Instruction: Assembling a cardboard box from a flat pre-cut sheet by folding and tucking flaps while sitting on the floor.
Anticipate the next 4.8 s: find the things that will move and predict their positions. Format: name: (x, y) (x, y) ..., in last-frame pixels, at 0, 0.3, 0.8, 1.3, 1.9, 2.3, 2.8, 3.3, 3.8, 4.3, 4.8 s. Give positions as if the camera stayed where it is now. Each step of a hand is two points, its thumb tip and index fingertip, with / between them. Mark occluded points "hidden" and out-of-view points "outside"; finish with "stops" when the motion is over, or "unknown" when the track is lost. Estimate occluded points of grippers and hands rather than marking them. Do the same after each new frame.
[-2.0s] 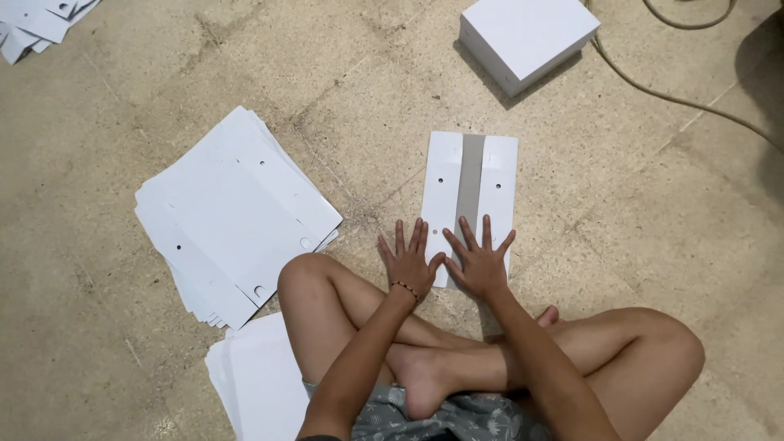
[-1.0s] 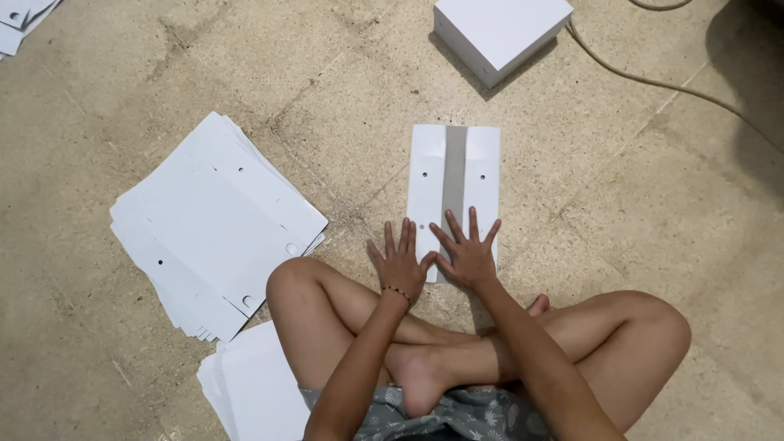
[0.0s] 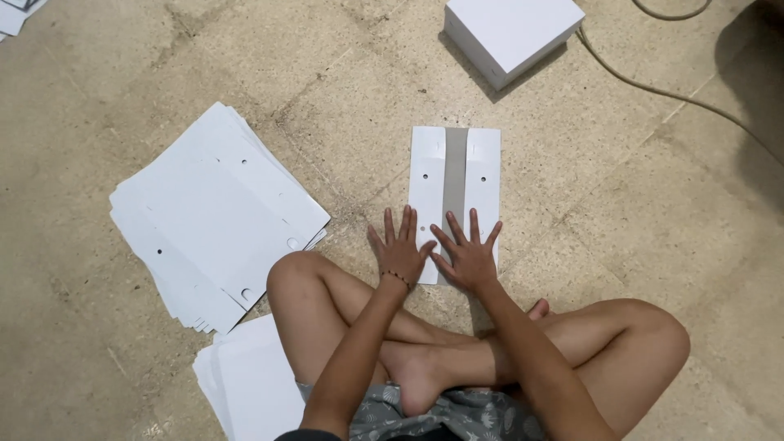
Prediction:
white and grey pre-cut cardboard box sheet: (453, 205) (459, 203) (460, 198) (462, 200) (466, 199) (465, 204) (467, 210) (473, 200) (462, 205) stops
left hand: (435, 238)/(414, 213) (441, 250)/(418, 223) (454, 163)/(433, 136) (442, 278)/(417, 249) (466, 162)/(447, 137) (430, 266)/(418, 236) (418, 246)/(422, 239) (384, 257)/(398, 234) (397, 230)/(379, 226) (424, 291)/(405, 223) (421, 241)/(400, 229)
right hand: (434, 254)/(431, 227) (437, 253)/(435, 227) (434, 249)/(435, 222) (437, 251)/(437, 223) (435, 248)/(439, 222) (445, 250)/(451, 221) (508, 258)/(498, 239) (533, 296)/(529, 248) (527, 246)/(541, 235) (508, 279)/(520, 237) (499, 249)/(516, 238)

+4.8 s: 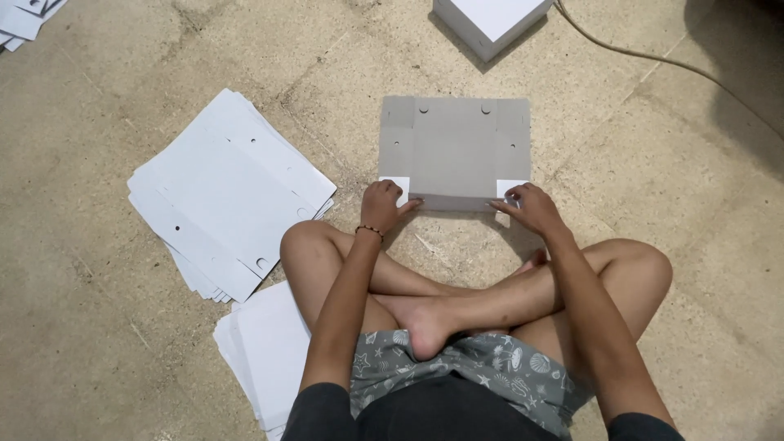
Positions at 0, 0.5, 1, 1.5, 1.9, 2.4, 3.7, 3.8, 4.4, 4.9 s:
left hand: (420, 204)/(399, 195) (419, 189)/(407, 196) (445, 204)/(407, 194) (427, 194)/(407, 194) (433, 203)/(400, 200) (436, 186)/(406, 192) (408, 188)/(389, 195) (405, 189)/(388, 195) (426, 209)/(421, 176) (456, 253)/(440, 201)
right hand: (493, 205)/(509, 198) (480, 188)/(500, 198) (458, 206)/(500, 194) (476, 200)/(501, 201) (461, 206)/(496, 203) (461, 192)/(502, 196) (483, 200)/(507, 204) (481, 200)/(504, 204) (468, 206)/(472, 200) (461, 215)/(469, 201)

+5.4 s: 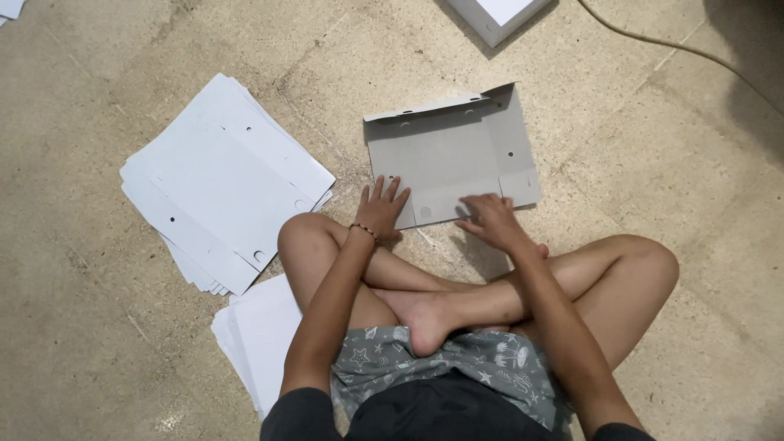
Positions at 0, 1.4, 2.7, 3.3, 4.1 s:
left hand: (399, 238)/(407, 191) (385, 187)/(379, 183) (415, 183)/(394, 177) (451, 198)/(405, 189) (400, 192)/(375, 194)
right hand: (458, 221)/(462, 200) (509, 198)/(512, 190) (480, 187)/(499, 187) (449, 196)/(492, 181) (486, 202)/(505, 197)

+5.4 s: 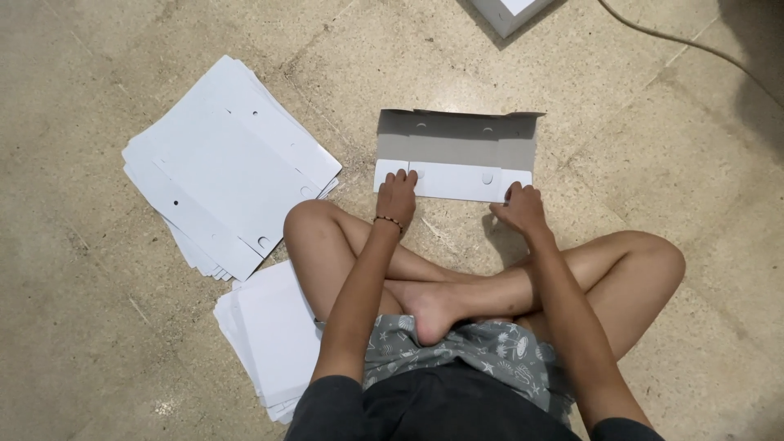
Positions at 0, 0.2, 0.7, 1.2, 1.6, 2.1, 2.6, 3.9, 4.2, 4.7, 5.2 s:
white and grey pre-cut cardboard box sheet: (456, 158) (457, 160) (456, 157) (457, 161) (461, 154) (436, 147) (427, 146) (433, 150) (446, 149) (448, 145) (452, 146)
left hand: (413, 189)/(412, 187) (447, 192)/(419, 183) (415, 184)/(403, 186) (455, 194)/(421, 181) (401, 183)/(375, 185) (454, 194)/(436, 163) (429, 196)/(425, 191) (406, 243)/(411, 195) (410, 226)/(419, 196) (412, 212)/(424, 182) (414, 208)/(427, 189)
right hand: (488, 206)/(508, 200) (460, 195)/(508, 195) (493, 193)/(507, 192) (454, 193)/(491, 196) (510, 193)/(536, 200) (465, 221)/(473, 228) (506, 178)/(510, 172) (470, 237)/(485, 197) (482, 233)/(488, 192) (477, 222)/(483, 168) (487, 217)/(473, 197)

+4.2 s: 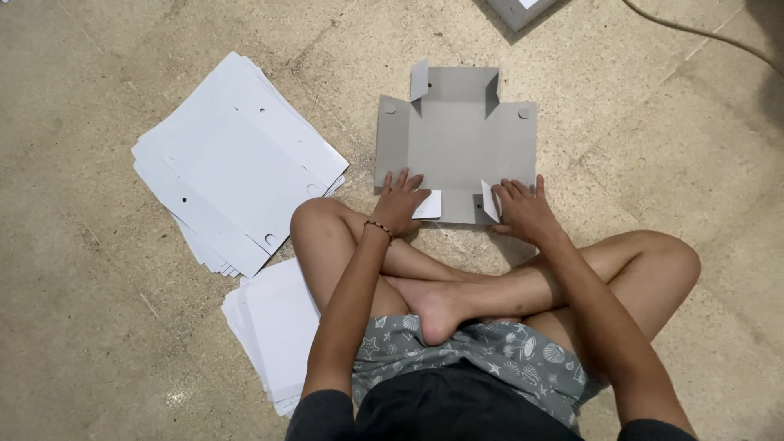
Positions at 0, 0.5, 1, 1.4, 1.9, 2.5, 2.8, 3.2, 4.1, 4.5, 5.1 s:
left hand: (418, 224)/(427, 193) (419, 210)/(432, 179) (421, 206)/(435, 186) (416, 195)/(429, 192) (430, 189)/(424, 172) (452, 196)/(427, 184) (447, 199)/(426, 183) (436, 198)/(418, 186) (430, 182)/(405, 189) (425, 188)/(395, 182) (453, 192)/(418, 182)
right hand: (490, 231)/(497, 189) (486, 220)/(493, 165) (496, 215)/(482, 194) (493, 199)/(488, 195) (492, 198)/(493, 179) (459, 193)/(481, 189) (457, 197)/(483, 184) (471, 195)/(494, 188) (467, 185)/(496, 190) (476, 189)/(502, 189) (453, 194)/(501, 183)

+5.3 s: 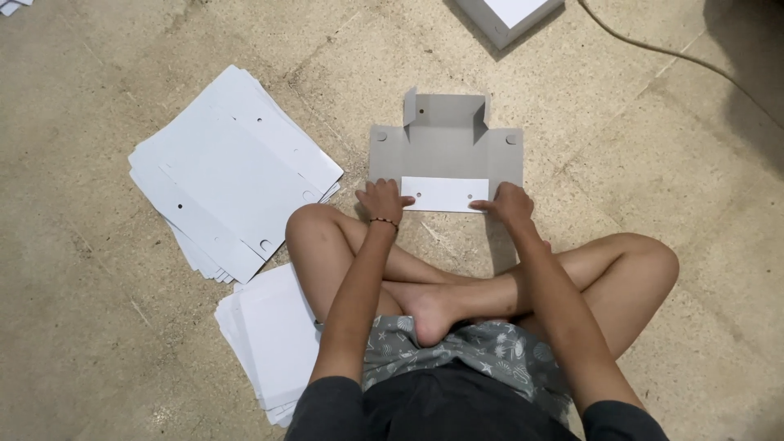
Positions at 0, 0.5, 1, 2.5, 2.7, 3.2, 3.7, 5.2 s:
white and grey pre-cut cardboard box sheet: (446, 167) (445, 170) (445, 168) (448, 163) (449, 162) (477, 130) (474, 148) (466, 170)
left hand: (412, 200)/(392, 195) (445, 212)/(412, 198) (438, 204)/(411, 198) (419, 195)/(411, 197) (403, 176)/(395, 174) (401, 169)/(387, 158) (477, 242)/(445, 189) (433, 194)/(423, 189)
right hand: (469, 205)/(496, 203) (450, 203)/(491, 199) (460, 199)/(494, 200) (486, 191)/(495, 199) (514, 171)/(505, 179) (487, 193)/(496, 178) (547, 182)/(559, 162) (485, 205)/(494, 202)

